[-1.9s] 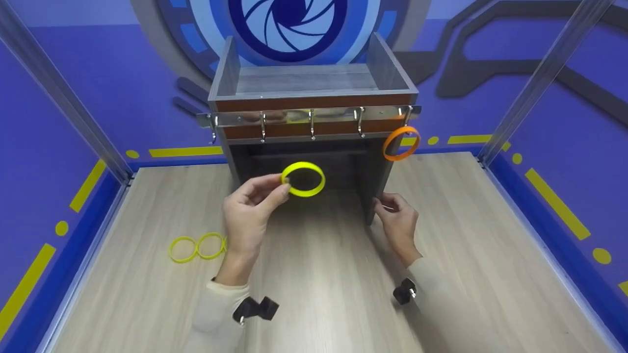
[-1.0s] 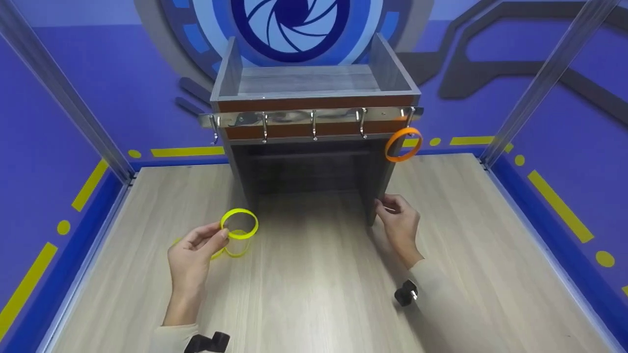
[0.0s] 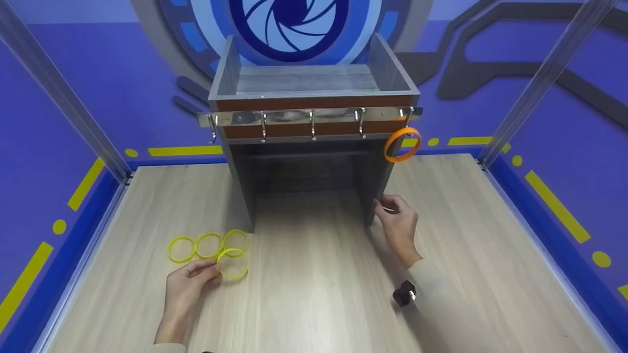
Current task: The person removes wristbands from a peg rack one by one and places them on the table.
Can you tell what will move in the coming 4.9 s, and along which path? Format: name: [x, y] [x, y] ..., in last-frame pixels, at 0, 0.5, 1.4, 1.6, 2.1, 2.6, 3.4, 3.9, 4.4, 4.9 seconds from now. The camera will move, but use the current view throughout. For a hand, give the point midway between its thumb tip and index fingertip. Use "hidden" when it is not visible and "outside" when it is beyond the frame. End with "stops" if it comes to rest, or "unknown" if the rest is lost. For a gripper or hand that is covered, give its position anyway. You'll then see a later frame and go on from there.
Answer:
left hand: [222, 266] [222, 273] [222, 263] [225, 257] [238, 240] [248, 231] [247, 232] [252, 231] [270, 221] [307, 196]

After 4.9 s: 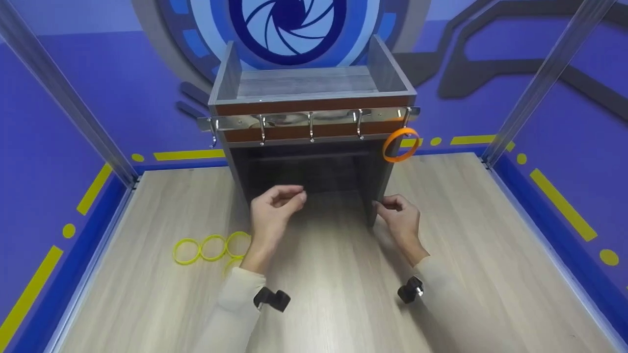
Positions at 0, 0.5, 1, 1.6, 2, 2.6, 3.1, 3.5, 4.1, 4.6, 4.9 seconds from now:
orange wristband: [401, 145] [401, 145] [401, 145] [401, 145] [401, 145] [403, 145] [402, 146] [404, 145] [403, 147] [389, 155] [372, 158]
left hand: [308, 197] [330, 174] [352, 160] [372, 155] [383, 151] [392, 149] [389, 146] [388, 143] [384, 145] [371, 153] [355, 156]

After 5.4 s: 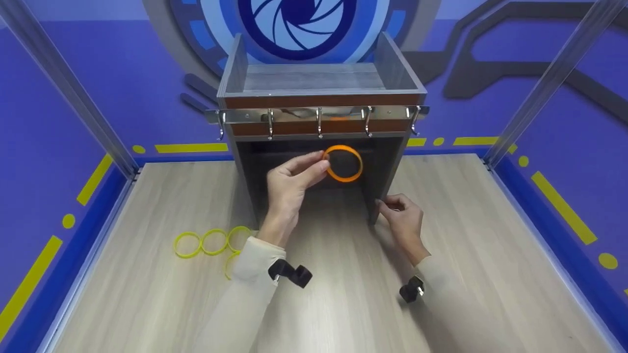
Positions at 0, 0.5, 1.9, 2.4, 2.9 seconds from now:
orange wristband: [342, 164] [304, 181] [205, 246] [204, 266] [209, 270]
left hand: [330, 164] [291, 185] [196, 249] [194, 267] [202, 275]

